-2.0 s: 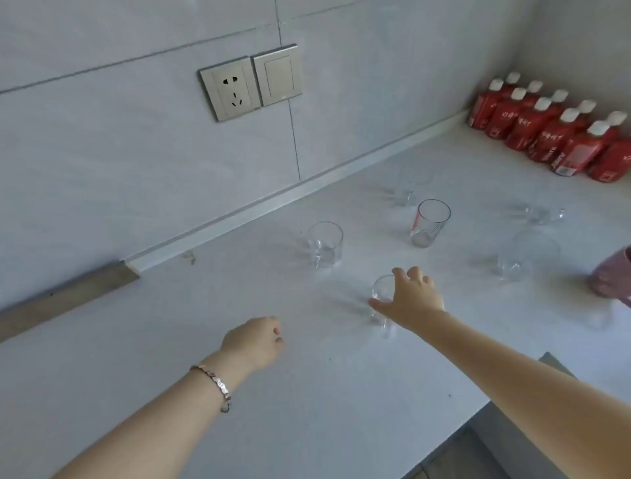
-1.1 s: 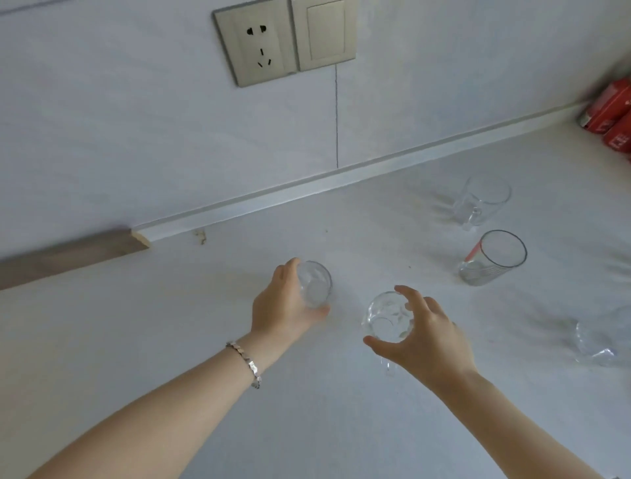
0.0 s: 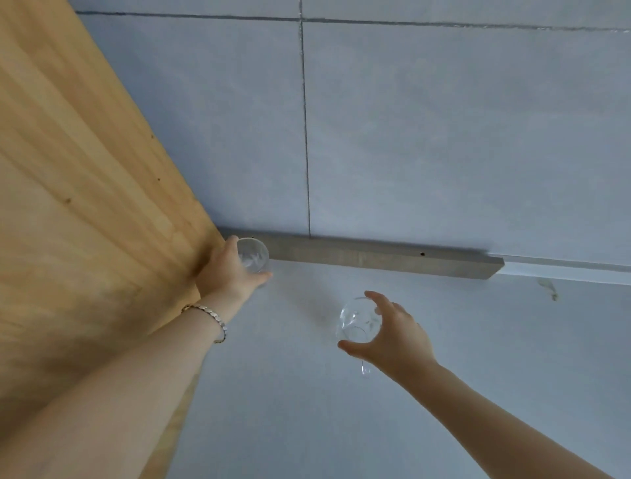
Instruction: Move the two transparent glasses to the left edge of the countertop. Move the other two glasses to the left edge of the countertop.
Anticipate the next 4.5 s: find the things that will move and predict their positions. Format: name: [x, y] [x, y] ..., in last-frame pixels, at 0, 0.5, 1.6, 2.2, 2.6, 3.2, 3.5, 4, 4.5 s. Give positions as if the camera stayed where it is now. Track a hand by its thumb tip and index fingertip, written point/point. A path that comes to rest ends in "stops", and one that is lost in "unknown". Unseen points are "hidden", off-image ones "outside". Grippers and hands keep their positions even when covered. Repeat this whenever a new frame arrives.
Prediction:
clear glass mug: [359, 322] [295, 266] hidden hidden hidden hidden [293, 269] stops
clear glass mug: outside outside outside outside outside outside outside [416, 336] [363, 271]
glass tumbler with red mark: outside outside outside outside outside outside outside [575, 376] [462, 327]
left hand: [273, 274]/[241, 246] [273, 276]/[241, 247] outside outside outside outside outside [454, 373]/[413, 307] [383, 292]/[350, 247]
right hand: [337, 343]/[361, 287] [279, 286]/[305, 235] outside outside outside outside outside [588, 410]/[586, 341] [449, 341]/[467, 296]

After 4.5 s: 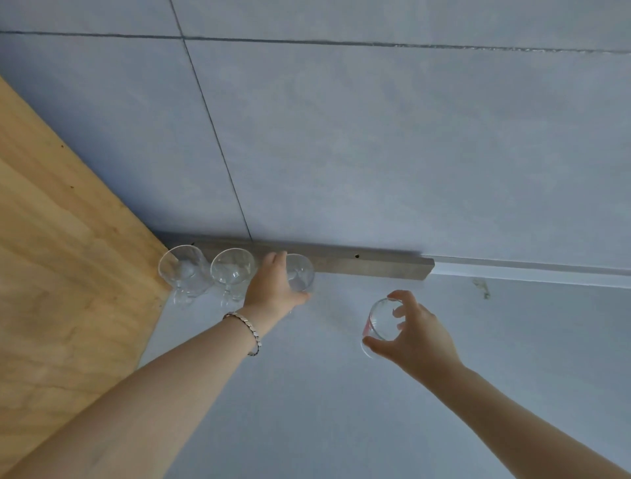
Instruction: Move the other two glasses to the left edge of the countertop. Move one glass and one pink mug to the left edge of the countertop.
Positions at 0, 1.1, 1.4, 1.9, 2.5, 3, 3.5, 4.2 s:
glass tumbler with red mark: [383, 326] [333, 274] stops
clear glass mug: outside outside outside outside outside outside outside [286, 415]
pink mug: outside outside outside outside outside outside outside [403, 312]
left hand: [312, 293]/[284, 250] [374, 365]/[368, 350] outside/[563, 465] outside outside outside outside [303, 442]/[271, 379]
right hand: [361, 339]/[385, 295] [441, 423]/[436, 392] outside outside outside outside outside [392, 337]/[412, 294]

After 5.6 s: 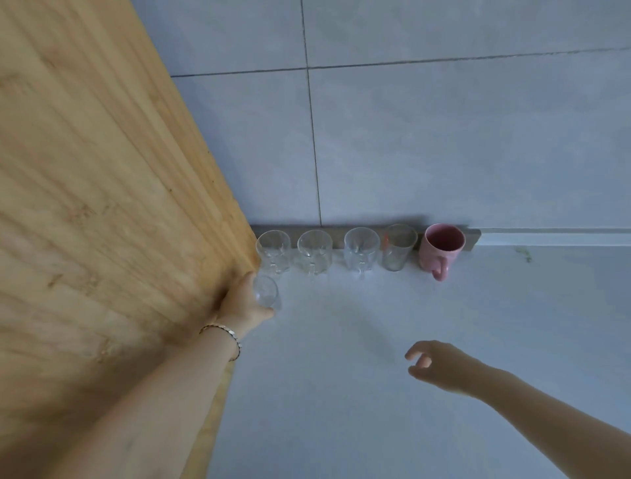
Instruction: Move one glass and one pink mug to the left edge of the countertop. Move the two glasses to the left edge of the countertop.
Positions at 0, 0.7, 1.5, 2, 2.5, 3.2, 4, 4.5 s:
clear glass mug: [264, 294] [255, 303] stops
left hand: [273, 314]/[262, 289] [368, 314]/[357, 303] outside outside outside outside outside outside
right hand: [408, 367]/[402, 357] [497, 409]/[490, 388] unknown

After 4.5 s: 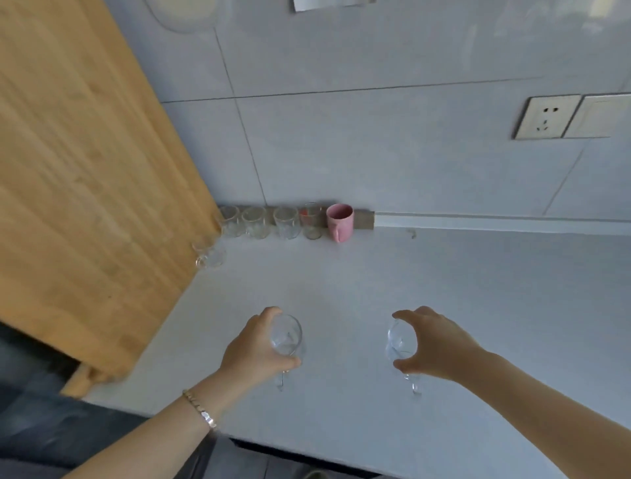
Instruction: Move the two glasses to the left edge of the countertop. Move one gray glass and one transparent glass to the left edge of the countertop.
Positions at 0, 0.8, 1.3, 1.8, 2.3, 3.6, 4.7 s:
clear glass mug: [286, 337] [246, 248] [246, 247] [240, 246] stops
clear glass mug: [402, 342] [308, 270] [272, 246] stops
left hand: [302, 362]/[284, 312] [249, 253]/[242, 228] [250, 250]/[242, 226] [248, 261]/[240, 233] [390, 289]/[392, 286] outside outside
right hand: [391, 363]/[388, 311] [292, 275]/[304, 250] [259, 250]/[274, 230] [271, 261]/[292, 247] [435, 318]/[435, 323] unknown

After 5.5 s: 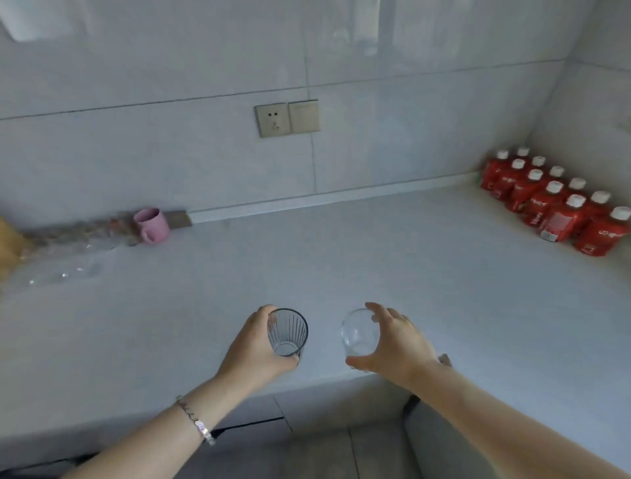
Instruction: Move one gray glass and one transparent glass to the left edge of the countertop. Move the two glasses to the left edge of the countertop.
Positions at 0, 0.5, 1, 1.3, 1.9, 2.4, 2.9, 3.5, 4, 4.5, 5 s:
gray ribbed glass: [287, 333] [52, 338] [74, 259] [100, 241] [113, 246] [110, 250] stops
wide clear glass mug: [361, 334] [132, 323] [122, 272] [142, 253] stops
left hand: [299, 357]/[282, 309] [57, 360]/[56, 324] [78, 272]/[69, 243] [104, 249]/[98, 230] [113, 253]/[110, 232] [109, 250]/[107, 223] [191, 290]/[201, 289] [456, 429]/[456, 422] outside outside outside
right hand: [342, 356]/[362, 296] [106, 350]/[143, 294] [102, 289]/[133, 252] [124, 264]/[153, 236] [121, 253]/[156, 238] [124, 276]/[158, 259] [218, 320]/[241, 316] outside outside outside outside

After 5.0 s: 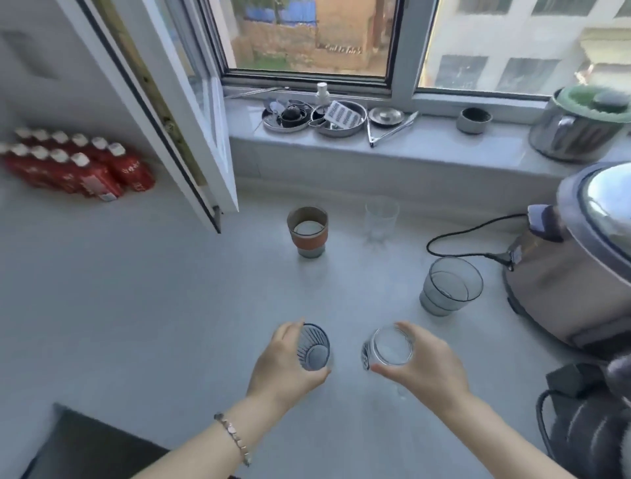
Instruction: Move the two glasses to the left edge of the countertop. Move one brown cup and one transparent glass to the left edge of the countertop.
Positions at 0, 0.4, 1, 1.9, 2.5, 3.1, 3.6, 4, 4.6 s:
blue-gray ribbed glass: [312, 348] outside hidden hidden hidden hidden hidden hidden hidden
glass mug with black logo: [387, 351] [148, 437] hidden hidden hidden hidden hidden hidden hidden
left hand: [331, 364]/[303, 316] outside/[29, 473] unknown
right hand: [369, 362]/[388, 321] [159, 446]/[174, 377] unknown

